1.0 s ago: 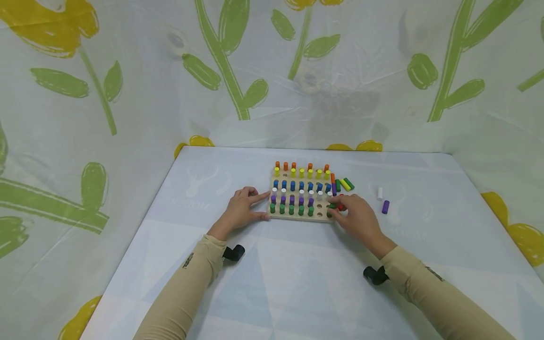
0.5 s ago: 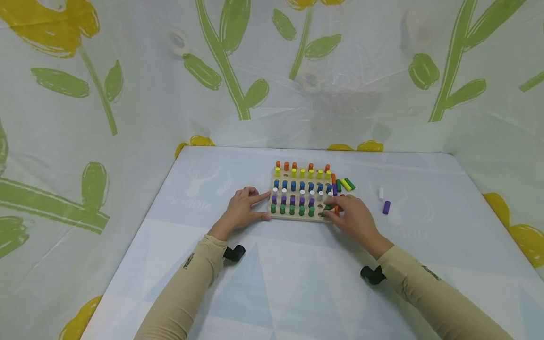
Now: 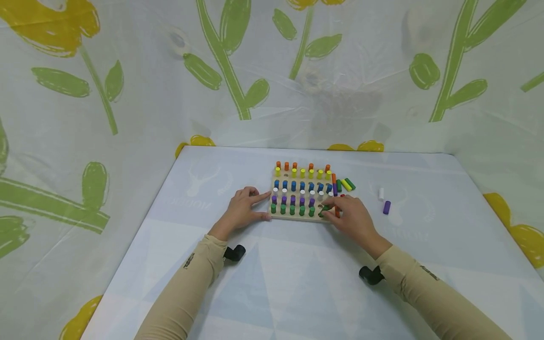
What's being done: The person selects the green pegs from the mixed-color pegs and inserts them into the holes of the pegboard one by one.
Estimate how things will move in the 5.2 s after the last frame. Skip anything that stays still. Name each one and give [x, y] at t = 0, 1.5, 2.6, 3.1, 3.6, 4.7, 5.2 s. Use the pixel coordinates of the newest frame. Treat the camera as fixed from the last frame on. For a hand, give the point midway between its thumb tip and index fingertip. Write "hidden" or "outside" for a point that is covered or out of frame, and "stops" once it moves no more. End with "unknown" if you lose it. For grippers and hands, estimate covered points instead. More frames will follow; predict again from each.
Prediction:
right hand: [321, 211] [331, 206] [339, 198] [341, 194] [341, 191] stops

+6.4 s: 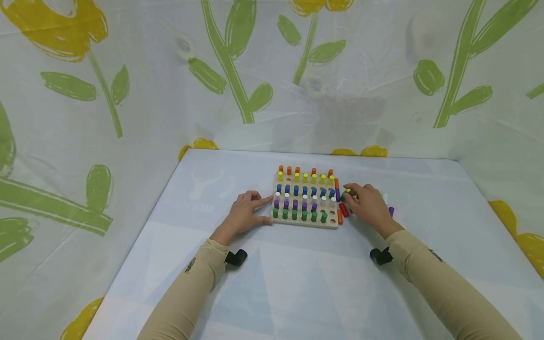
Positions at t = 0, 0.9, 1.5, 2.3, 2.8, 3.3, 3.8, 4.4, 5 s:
green peg: [345, 196] [345, 195] [345, 197] [346, 200] [345, 202] [341, 208] [337, 213] [335, 216] [334, 217]
right hand: [344, 191] [343, 194] [344, 195] [345, 198] [343, 203] [340, 207] [335, 213] stops

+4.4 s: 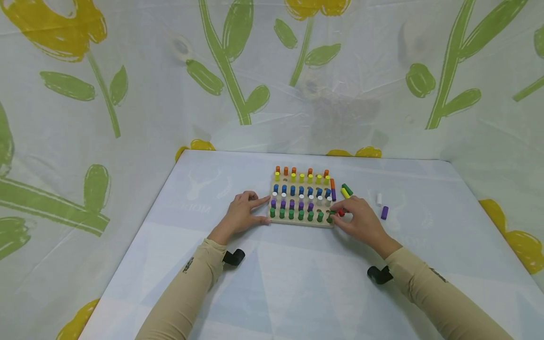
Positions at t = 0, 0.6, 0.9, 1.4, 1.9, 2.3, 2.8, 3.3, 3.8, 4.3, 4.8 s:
right hand: [330, 215] [329, 215] [328, 216] [328, 217] [334, 211] [340, 206] [344, 202] [348, 199] [350, 195] [350, 190] [348, 188]

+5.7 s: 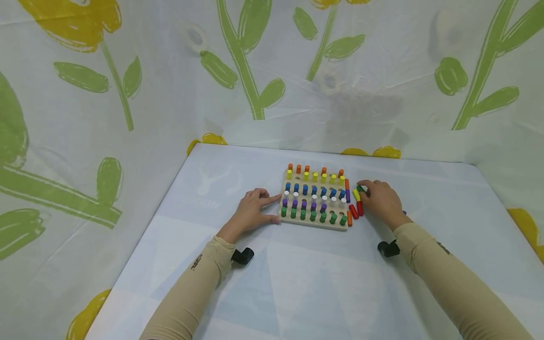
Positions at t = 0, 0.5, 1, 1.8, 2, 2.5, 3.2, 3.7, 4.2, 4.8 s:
green peg: [360, 189] [365, 188] [371, 190] [374, 193] [375, 194] [374, 195] [374, 197] [369, 199] [365, 201] [361, 203]
right hand: [360, 191] [364, 191] [368, 193] [370, 196] [370, 196] [370, 198] [369, 201] [365, 202] [361, 203] [356, 204]

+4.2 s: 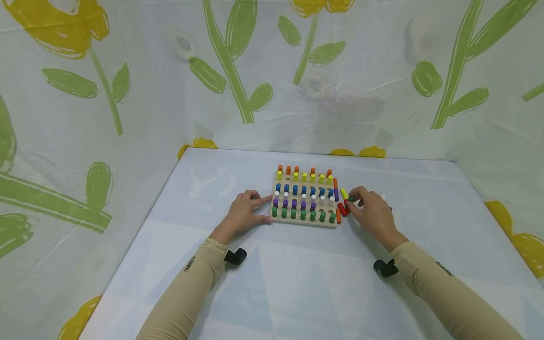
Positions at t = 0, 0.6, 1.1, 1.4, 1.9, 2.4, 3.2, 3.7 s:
green peg: [352, 198] [348, 200] [344, 201] [342, 202] [338, 203] [335, 205] [333, 207] [331, 209]
right hand: [349, 201] [344, 202] [341, 204] [339, 205] [334, 207] [332, 209] [333, 210] [338, 209]

